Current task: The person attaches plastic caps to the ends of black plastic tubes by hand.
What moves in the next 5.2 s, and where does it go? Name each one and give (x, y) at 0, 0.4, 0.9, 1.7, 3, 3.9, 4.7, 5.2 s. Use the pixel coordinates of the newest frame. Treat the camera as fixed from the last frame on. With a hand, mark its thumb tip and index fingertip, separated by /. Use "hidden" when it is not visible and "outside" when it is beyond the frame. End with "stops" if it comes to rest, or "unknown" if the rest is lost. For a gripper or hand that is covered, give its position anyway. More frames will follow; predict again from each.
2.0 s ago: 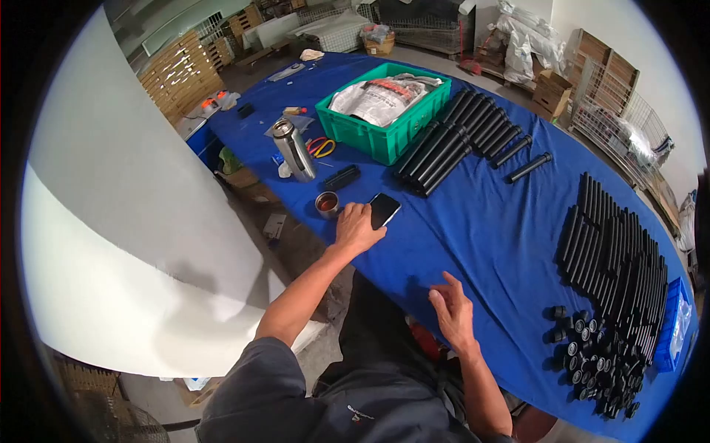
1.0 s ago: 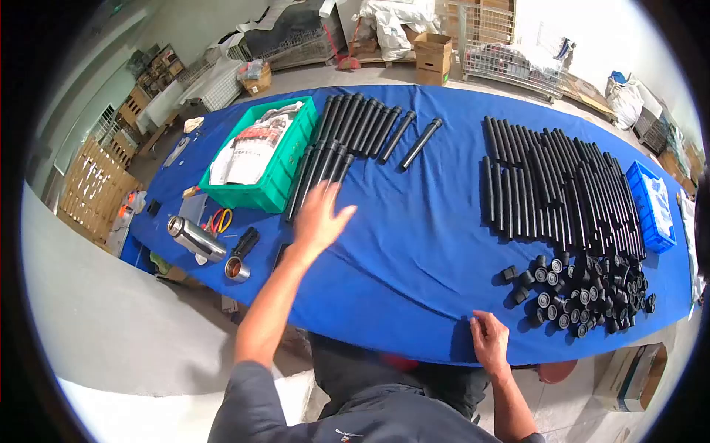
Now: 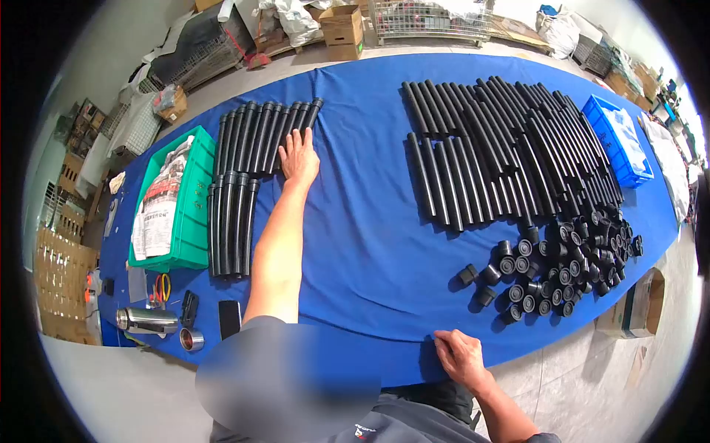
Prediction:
black plastic tube: (436, 182) (436, 182) (424, 187) (412, 177) (358, 288) (362, 294) (362, 288) (361, 287)
black plastic tube: (422, 175) (422, 175) (408, 182) (400, 176) (350, 277) stops
left hand: (309, 150)/(306, 128) (393, 168)/(383, 144) (423, 232)/(414, 198) (418, 213)/(417, 192) (361, 329)/(362, 311) (360, 328)/(358, 305) (360, 331)/(354, 301) (360, 331)/(351, 301)
right hand: (437, 343)/(437, 335) (438, 344)/(440, 337) (436, 344)/(437, 339) (425, 222)/(428, 213) (433, 393)/(424, 390) (388, 401)/(398, 396) (556, 287)/(580, 285) (567, 278)/(582, 270)

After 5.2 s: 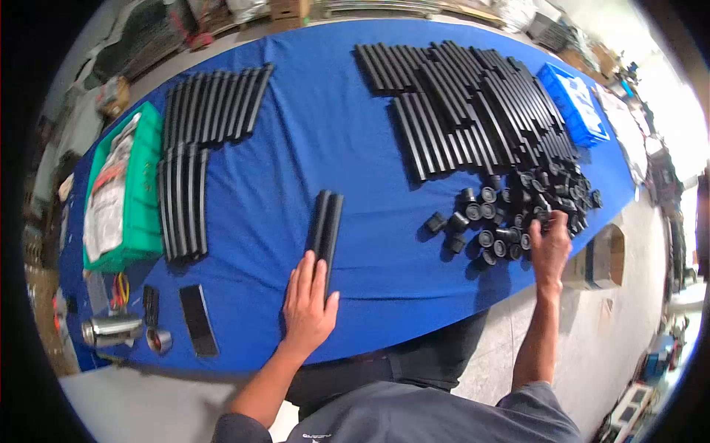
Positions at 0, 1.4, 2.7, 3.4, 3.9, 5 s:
black plastic tube: (328, 246) (308, 274) (328, 326) (290, 313) (325, 290) (322, 321)
black plastic tube: (315, 241) (296, 255) (316, 222) stops
black plastic cap: (546, 225) (379, 210) (387, 188) stops
left hand: (333, 294)/(320, 261) (298, 269)/(292, 254) (340, 340)/(328, 315) (265, 320)/(272, 301) (323, 313)/(320, 322) (325, 325)/(316, 307)
right hand: (536, 221)/(549, 212) (378, 209)/(387, 181) (347, 254)/(346, 241) (336, 295)/(306, 257) (339, 309)/(313, 285) (388, 201)/(382, 179)

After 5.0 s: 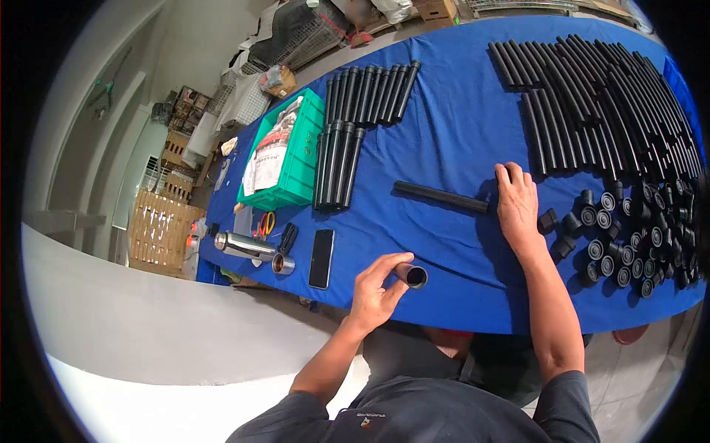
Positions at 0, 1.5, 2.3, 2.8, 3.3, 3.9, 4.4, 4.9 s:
black plastic tube: (409, 274) (371, 237) (371, 232) (363, 231) (366, 232) (370, 236) (361, 252) (365, 254)
black plastic cap: (507, 172) (436, 231) (438, 230) (437, 227) (442, 239) (439, 243) (439, 251) (438, 257)
left hand: (411, 278)/(409, 258) (357, 240)/(359, 230) (373, 232)/(369, 227) (375, 228)/(376, 227) (383, 236)/(375, 219) (378, 236)/(378, 226) (353, 248)/(348, 233) (360, 246)/(357, 233)
right hand: (506, 189)/(501, 166) (440, 241)/(427, 224) (429, 243)/(426, 226) (429, 243)/(429, 220) (427, 254)/(427, 239) (426, 257)/(425, 241) (431, 270)/(430, 255) (429, 269)/(433, 254)

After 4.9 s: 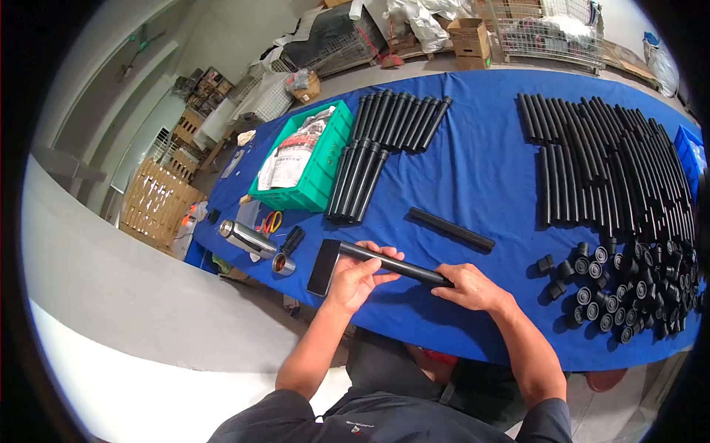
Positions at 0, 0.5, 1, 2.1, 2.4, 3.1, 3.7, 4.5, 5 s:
black plastic tube: (395, 266) (407, 261) (376, 203) (380, 176) (386, 172) (382, 178) stops
black plastic cap: (448, 281) (456, 277) (395, 172) (393, 153) stops
left hand: (377, 260)/(376, 248) (365, 251)/(340, 218) (375, 221)/(367, 209) (394, 183)/(383, 174) (418, 161)/(414, 148) (396, 124)/(395, 108) (435, 129)/(425, 125) (432, 125)/(426, 119) (394, 122)/(389, 113)
right hand: (434, 292)/(439, 280) (442, 287)/(447, 274) (442, 273)/(446, 243) (441, 277)/(440, 261) (441, 277)/(442, 262) (445, 271)/(443, 257) stops

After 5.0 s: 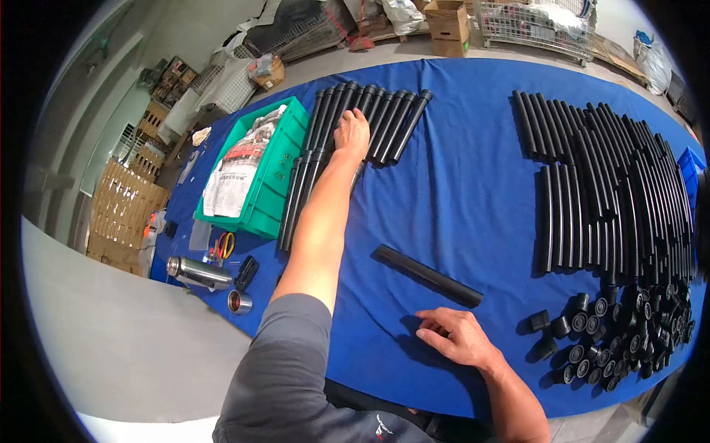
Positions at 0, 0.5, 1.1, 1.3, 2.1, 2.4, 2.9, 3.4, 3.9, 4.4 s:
black plastic tube: (427, 275) (427, 275) (427, 275) (427, 275) (441, 280) (429, 277) (428, 279) (408, 339) (390, 386) (408, 369)
black plastic cap: (539, 320) (539, 320) (539, 320) (539, 320) (539, 320) (522, 303) (488, 271) (501, 278) (491, 285) (491, 285)
left hand: (358, 124)/(352, 113) (360, 124)/(350, 110) (360, 129)/(359, 113) (360, 128)/(357, 115) (430, 293)/(435, 263) (425, 293)/(425, 264) (411, 290)/(415, 268) (395, 352)/(395, 343) (386, 405)/(382, 390) (395, 393)/(401, 365)
right hand: (422, 333)/(421, 316) (423, 332)/(422, 315) (422, 333)/(421, 315) (423, 331)/(422, 315) (464, 314)/(484, 324) (533, 329)/(550, 304) (484, 275)/(492, 261) (492, 293)/(483, 274) (439, 341)/(440, 305) (420, 391)/(399, 380)

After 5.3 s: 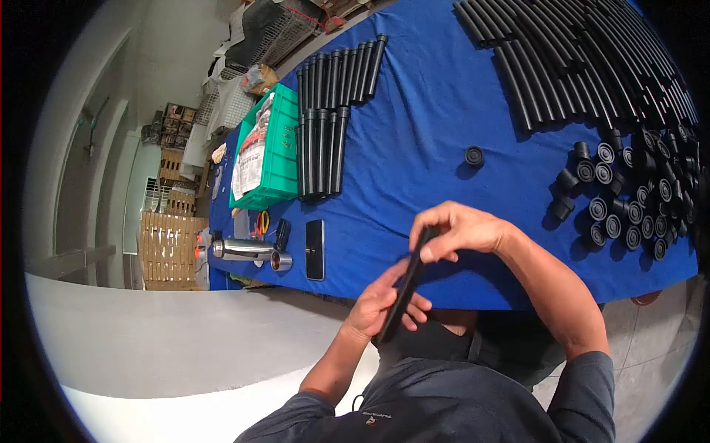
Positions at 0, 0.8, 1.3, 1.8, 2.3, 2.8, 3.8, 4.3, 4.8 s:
black plastic tube: (406, 285) (409, 251) (408, 262) (413, 257) (408, 261) (378, 155) (399, 150) (400, 149) (411, 149)
black plastic cap: (474, 156) (474, 156) (474, 156) (474, 156) (474, 156) (474, 153) (467, 149) (467, 148) (485, 143)
left hand: (387, 289)/(414, 274) (415, 271)/(411, 260) (331, 256)/(300, 243) (321, 257)/(301, 242) (404, 290)/(403, 270) (398, 161)/(388, 141) (421, 145)/(413, 141) (420, 143)/(417, 143) (422, 145)/(419, 139)
right hand: (422, 260)/(412, 251) (413, 269)/(394, 249) (421, 272)/(404, 255) (418, 272)/(403, 256) (425, 275)/(399, 252) (471, 164)/(472, 143) (458, 157)/(461, 140) (457, 159)/(460, 141) (468, 149)/(471, 135)

